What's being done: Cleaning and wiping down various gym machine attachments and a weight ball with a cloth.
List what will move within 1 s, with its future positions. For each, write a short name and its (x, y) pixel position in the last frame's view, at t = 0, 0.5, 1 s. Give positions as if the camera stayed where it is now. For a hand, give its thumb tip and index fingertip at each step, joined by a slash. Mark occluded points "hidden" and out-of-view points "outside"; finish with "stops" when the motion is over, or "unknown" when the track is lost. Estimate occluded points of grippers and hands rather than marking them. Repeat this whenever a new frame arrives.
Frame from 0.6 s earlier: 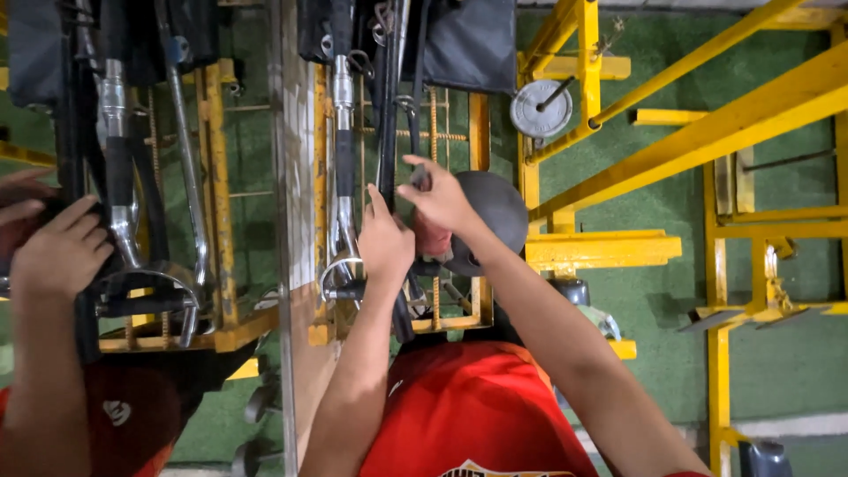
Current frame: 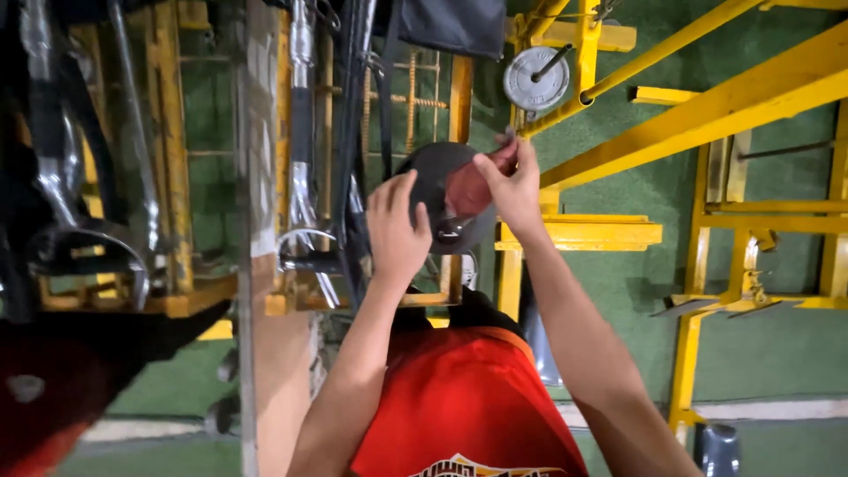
black weight ball: (444, 197) (430, 179) (426, 172)
reddish cleaning cloth: (472, 186) (451, 186) (451, 174)
left hand: (419, 206)/(410, 171) (439, 180)/(420, 154) (449, 172)/(424, 145)
right hand: (475, 164)/(502, 135) (450, 191)/(455, 158) (441, 174)/(440, 150)

